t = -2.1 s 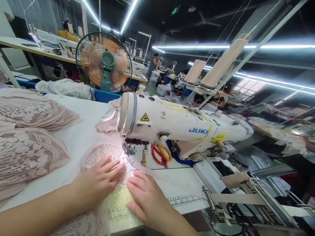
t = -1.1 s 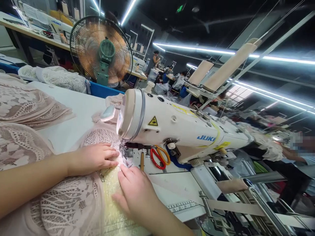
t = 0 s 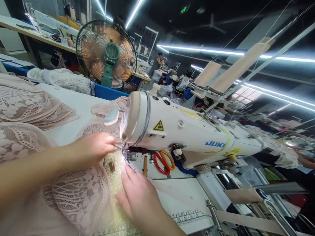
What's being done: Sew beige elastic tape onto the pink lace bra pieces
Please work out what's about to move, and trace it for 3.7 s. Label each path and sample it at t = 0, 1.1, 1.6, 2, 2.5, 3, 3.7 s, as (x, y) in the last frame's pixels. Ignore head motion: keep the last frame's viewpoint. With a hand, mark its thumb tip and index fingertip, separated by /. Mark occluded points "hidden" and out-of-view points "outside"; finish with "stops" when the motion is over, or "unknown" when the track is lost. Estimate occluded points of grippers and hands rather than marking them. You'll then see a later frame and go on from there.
pink lace bra piece: (84, 184) (98, 187) (101, 186) (102, 193) (103, 196) (104, 195) (101, 187)
left hand: (109, 155)/(110, 158) (97, 168)/(112, 161) (107, 162)/(113, 159) (118, 169)/(121, 163) (121, 167)/(121, 166) (121, 166)/(120, 165) (115, 162)/(117, 158)
right hand: (115, 193)/(120, 175) (124, 190)/(119, 184) (124, 185)/(121, 174) (124, 185)/(121, 172) (124, 182)/(121, 172) (124, 180)/(121, 174) (123, 177)/(122, 164)

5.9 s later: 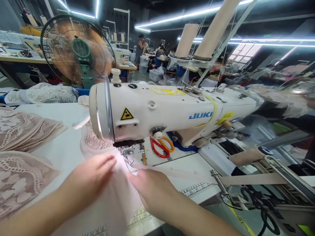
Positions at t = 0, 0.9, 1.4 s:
pink lace bra piece: (116, 180) (106, 156) (97, 138)
left hand: (107, 168)/(116, 162) (114, 199)/(123, 194) (114, 183)/(123, 181)
right hand: (143, 194)/(132, 185) (143, 191)/(140, 195) (138, 179)/(134, 181)

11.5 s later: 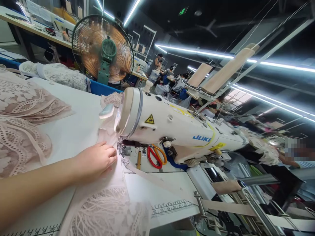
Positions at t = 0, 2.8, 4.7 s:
pink lace bra piece: (104, 203) (100, 170) (80, 179)
left hand: (110, 166)/(112, 163) (112, 150)/(112, 146) unknown

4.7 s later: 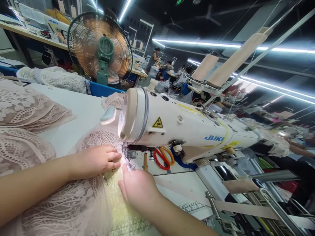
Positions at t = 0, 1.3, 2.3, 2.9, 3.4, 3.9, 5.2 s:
pink lace bra piece: (86, 187) (84, 187) (101, 188) (102, 179) (109, 170) (109, 166) (115, 181)
beige elastic tape: (172, 195) (172, 195) (172, 195) (172, 195) (172, 195) (175, 187) (173, 186)
right hand: (120, 183)/(123, 164) (116, 210)/(118, 176) (127, 183)/(123, 177) (132, 182)/(124, 167) (137, 202)/(123, 181) (135, 190)/(123, 166) (144, 208)/(127, 183)

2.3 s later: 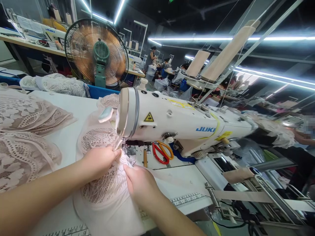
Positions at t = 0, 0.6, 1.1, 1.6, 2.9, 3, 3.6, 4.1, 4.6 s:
pink lace bra piece: (104, 184) (105, 176) (110, 167) (110, 163) (116, 176) (110, 157) (110, 153) (109, 142) (105, 131)
beige elastic tape: (170, 180) (170, 180) (170, 180) (177, 177) (177, 176) (175, 176) (174, 176) (177, 176) (178, 176)
right hand: (128, 177)/(124, 173) (132, 177)/(125, 164) (138, 195)/(125, 176) (136, 184)/(124, 162) (145, 199)/(128, 177) (146, 199)/(133, 189) (140, 195)/(135, 193) (138, 186)/(127, 173) (138, 182)/(125, 161)

